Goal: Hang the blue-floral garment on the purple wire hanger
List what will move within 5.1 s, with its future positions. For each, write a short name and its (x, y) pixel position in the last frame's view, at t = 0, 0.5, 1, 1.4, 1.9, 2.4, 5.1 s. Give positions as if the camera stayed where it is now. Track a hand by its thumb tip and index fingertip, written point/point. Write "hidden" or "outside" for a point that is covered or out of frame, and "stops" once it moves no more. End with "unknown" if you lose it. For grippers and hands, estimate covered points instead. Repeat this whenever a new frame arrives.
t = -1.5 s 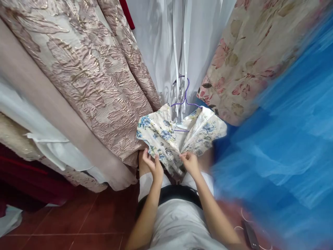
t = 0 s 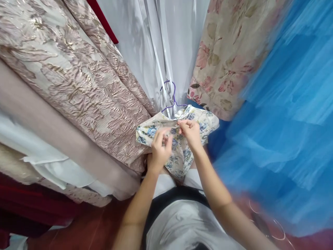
white garment with blue floral print: (178, 141) (173, 142) (183, 138) (193, 135) (198, 155) (195, 175) hidden
left hand: (171, 136)/(172, 129) (160, 110)/(163, 113) (138, 131)/(141, 135) (182, 143)/(184, 146) (194, 146)/(194, 150) (184, 166)/(185, 171) unknown
right hand: (178, 120)/(179, 127) (172, 131)/(175, 137) (179, 155)/(183, 159) (182, 159)/(182, 160) (183, 167)/(181, 161) (207, 159)/(203, 155) (175, 148)/(175, 143)

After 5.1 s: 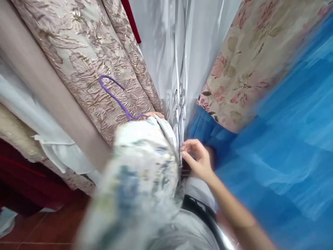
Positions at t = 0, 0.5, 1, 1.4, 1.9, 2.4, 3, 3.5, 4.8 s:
white garment with blue floral print: hidden (163, 138) (170, 141) (172, 141) (176, 138) (177, 138) (179, 143) (177, 146) (180, 171)
right hand: (182, 151)/(182, 146) (188, 156)/(186, 159) (180, 153)/(180, 155) (176, 144)/(176, 151) (180, 150)/(180, 150) (175, 157)/(179, 161) (183, 143)/(183, 148) (175, 122)/(175, 126) (193, 162)/(195, 164)

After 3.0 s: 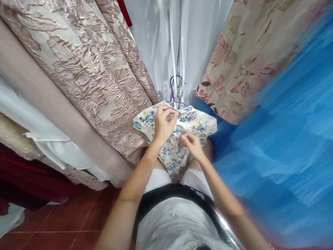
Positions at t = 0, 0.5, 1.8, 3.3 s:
white garment with blue floral print: (177, 138) (175, 141) (180, 165) (179, 142)
left hand: (177, 113)/(177, 116) (172, 113)/(174, 114) (179, 157)/(183, 158) (146, 135)/(148, 136)
right hand: (182, 137)/(182, 143) (172, 116)/(173, 121) (192, 156)/(193, 158) (197, 111)/(198, 114)

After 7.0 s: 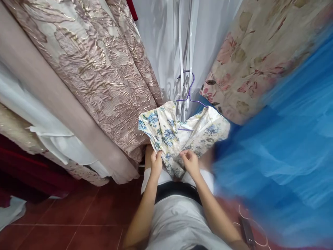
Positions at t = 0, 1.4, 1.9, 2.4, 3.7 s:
white garment with blue floral print: (180, 138) (187, 137) (183, 135) (191, 139) (209, 172)
right hand: (180, 153)/(181, 155) (192, 116)/(201, 120) (185, 128)/(193, 130) (185, 156)/(189, 157) (224, 186)/(215, 184)

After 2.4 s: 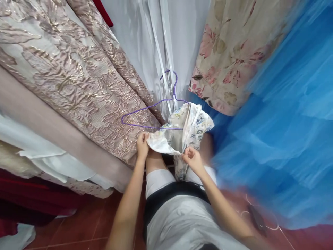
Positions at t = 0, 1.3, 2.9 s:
white garment with blue floral print: (186, 138) (206, 168) (172, 138)
left hand: (147, 132)/(149, 135) (197, 180)/(196, 171) unknown
right hand: (182, 155)/(186, 155) (219, 180)/(212, 179) (191, 127)/(191, 125)

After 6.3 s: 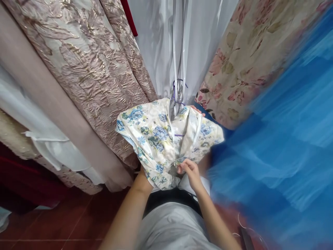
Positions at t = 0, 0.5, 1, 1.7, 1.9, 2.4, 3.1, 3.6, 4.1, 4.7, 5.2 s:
white garment with blue floral print: (164, 140) (163, 141) (166, 142) (168, 140) (169, 139) (168, 141) (170, 142) (171, 142) (175, 142) (173, 170) (190, 146)
right hand: (181, 163)/(180, 169) (175, 158)/(179, 158) (172, 163)/(175, 167) (177, 162)/(177, 165) (177, 158)/(177, 162) (174, 114)/(174, 119) (175, 120)/(177, 125) (172, 127)/(175, 133) (172, 161)/(175, 165) (179, 158)/(178, 164) (216, 116)/(216, 121)

